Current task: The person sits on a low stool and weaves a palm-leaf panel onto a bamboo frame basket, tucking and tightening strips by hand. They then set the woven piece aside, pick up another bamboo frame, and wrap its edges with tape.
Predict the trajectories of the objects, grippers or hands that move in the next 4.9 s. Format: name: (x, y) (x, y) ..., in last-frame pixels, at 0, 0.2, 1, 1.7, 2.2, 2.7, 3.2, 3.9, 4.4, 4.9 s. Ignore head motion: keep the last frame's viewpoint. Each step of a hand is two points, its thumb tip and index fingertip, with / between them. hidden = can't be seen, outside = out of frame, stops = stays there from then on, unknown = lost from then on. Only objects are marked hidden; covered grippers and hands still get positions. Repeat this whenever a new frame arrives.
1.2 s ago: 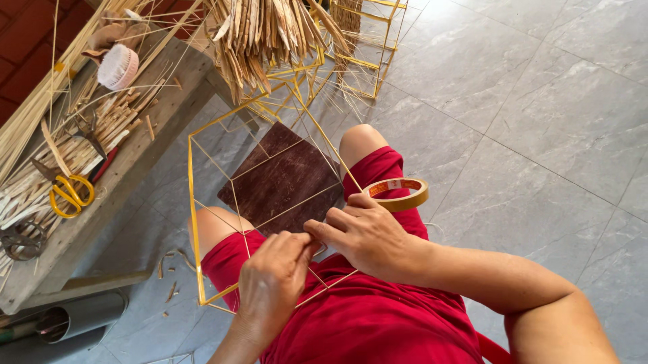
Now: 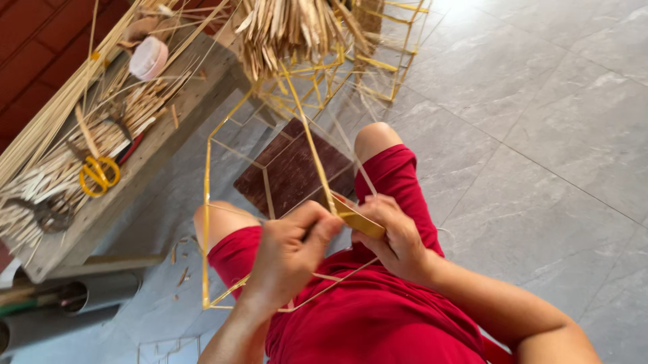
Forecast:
thin basket frame with yellow-taped edges: (289, 192) (296, 181) (294, 180) (300, 188) (300, 185) (293, 185) (290, 179) (290, 176) (289, 177) (275, 193)
roll of yellow tape: (357, 217) (299, 205) (289, 223) (472, 150) (393, 172) (388, 182) (377, 187) (365, 193) (379, 205) (267, 243)
left hand: (332, 218)/(333, 231) (250, 222)/(270, 246) (253, 244)/(259, 238) (258, 254)/(257, 255) (255, 251)/(248, 232) (291, 248)/(287, 221) (302, 247)/(294, 224) (342, 224)/(336, 195) (363, 210)/(358, 202) (234, 254)/(237, 268)
right hand: (357, 234)/(353, 220) (323, 227)/(313, 210) (303, 243)/(294, 209) (482, 178)/(485, 154) (403, 182)/(396, 163) (319, 229)/(315, 215) (344, 221)/(322, 199) (388, 209)/(382, 188) (375, 217)/(371, 196) (273, 261)/(267, 232)

